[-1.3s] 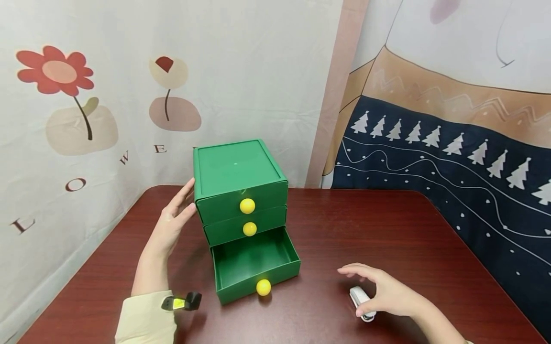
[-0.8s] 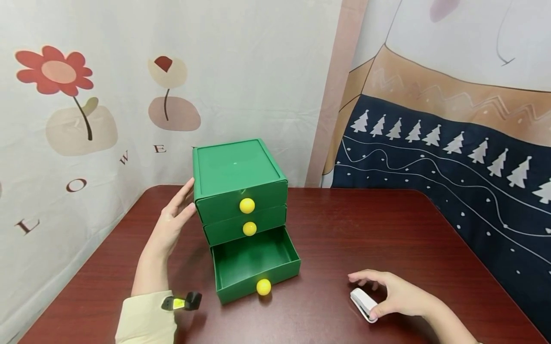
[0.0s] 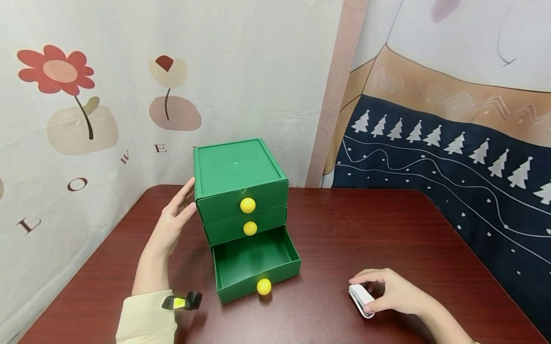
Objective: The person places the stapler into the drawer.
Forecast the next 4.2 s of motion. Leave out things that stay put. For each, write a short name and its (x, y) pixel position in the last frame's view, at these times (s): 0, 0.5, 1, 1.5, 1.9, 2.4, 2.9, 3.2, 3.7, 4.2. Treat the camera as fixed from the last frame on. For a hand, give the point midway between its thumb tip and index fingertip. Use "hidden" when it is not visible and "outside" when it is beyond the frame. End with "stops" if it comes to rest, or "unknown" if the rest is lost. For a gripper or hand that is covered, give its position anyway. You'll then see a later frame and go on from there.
small white stapler: (362, 300) (346, 283) (320, 258) (290, 245) (278, 245) (277, 249) (277, 259) stops
right hand: (350, 297) (336, 279) (308, 254) (278, 242) (265, 243) (262, 247) (263, 247) (263, 249) (261, 270) (256, 290)

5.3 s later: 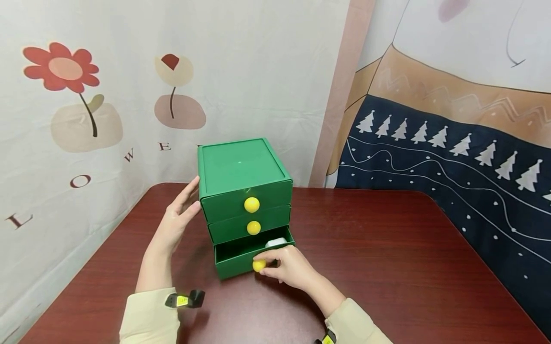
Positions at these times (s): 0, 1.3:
right hand: (249, 269) (253, 248)

